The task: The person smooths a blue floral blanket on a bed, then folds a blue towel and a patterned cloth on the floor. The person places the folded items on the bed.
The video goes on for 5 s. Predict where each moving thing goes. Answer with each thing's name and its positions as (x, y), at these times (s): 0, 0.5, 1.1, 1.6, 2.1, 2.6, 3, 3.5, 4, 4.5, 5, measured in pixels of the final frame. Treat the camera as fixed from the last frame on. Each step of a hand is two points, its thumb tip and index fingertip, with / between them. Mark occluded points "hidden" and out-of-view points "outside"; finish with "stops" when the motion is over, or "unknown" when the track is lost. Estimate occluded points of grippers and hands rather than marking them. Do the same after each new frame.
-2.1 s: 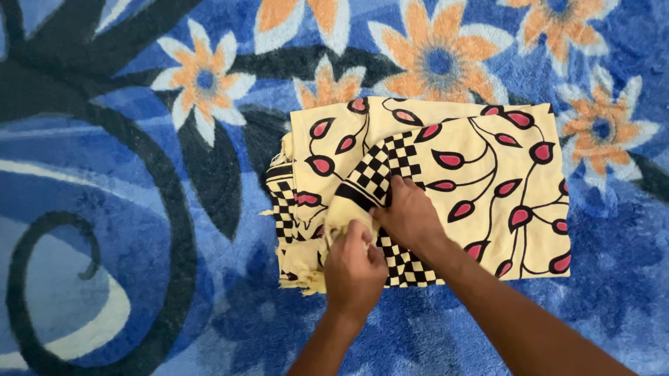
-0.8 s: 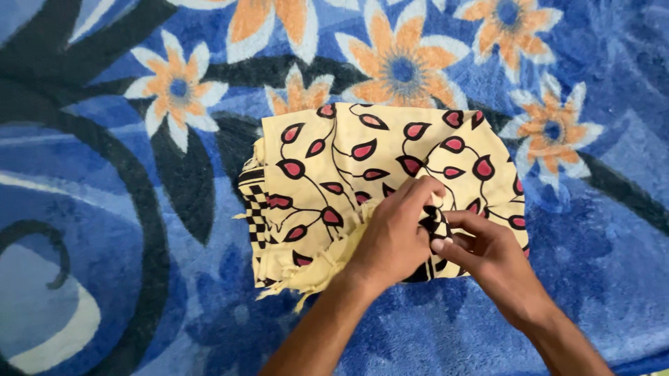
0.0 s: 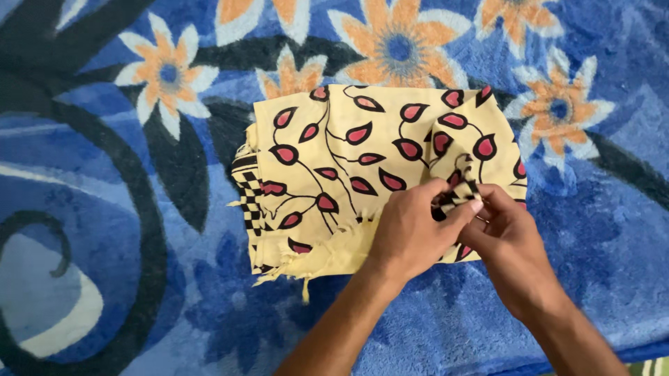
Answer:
cream cloth with red leaf pattern and checkered border: (378, 180) (385, 181) (422, 184) (509, 271) (560, 334) (535, 304) (522, 214) outside hidden outside hidden
left hand: (475, 202)/(452, 197) (470, 211)/(464, 216) (505, 280)/(513, 261) outside outside unknown
right hand: (451, 222)/(452, 196) (485, 213)/(476, 210) (597, 238)/(568, 224) outside/(651, 232) outside (658, 304)/outside outside outside outside outside unknown

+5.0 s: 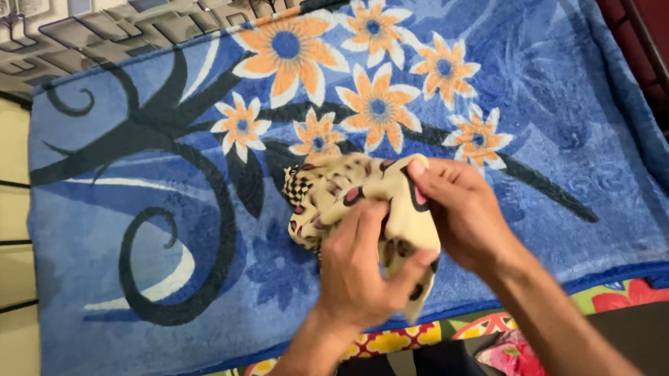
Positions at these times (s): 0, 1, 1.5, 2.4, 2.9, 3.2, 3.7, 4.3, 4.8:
cream cloth with red leaf pattern and checkered border: (368, 198) (351, 200) (361, 206) (362, 197) (384, 196) (425, 151) (394, 180) (348, 214) (347, 207)
left hand: (410, 237)/(387, 216) (403, 214)/(396, 184) (401, 245)/(405, 209) (373, 215)/(384, 208) (391, 226)/(361, 220) (298, 159)/(299, 127) (175, 175)/(168, 166) (127, 265)/(122, 260) (232, 176)/(242, 165)
right hand: (421, 164)/(416, 194) (402, 214)/(396, 195) (423, 204)/(413, 195) (412, 218)/(403, 222) (458, 180)/(457, 160) (581, 88)/(596, 58) (626, 115)/(632, 88) (525, 233)/(527, 225) (438, 123)/(420, 127)

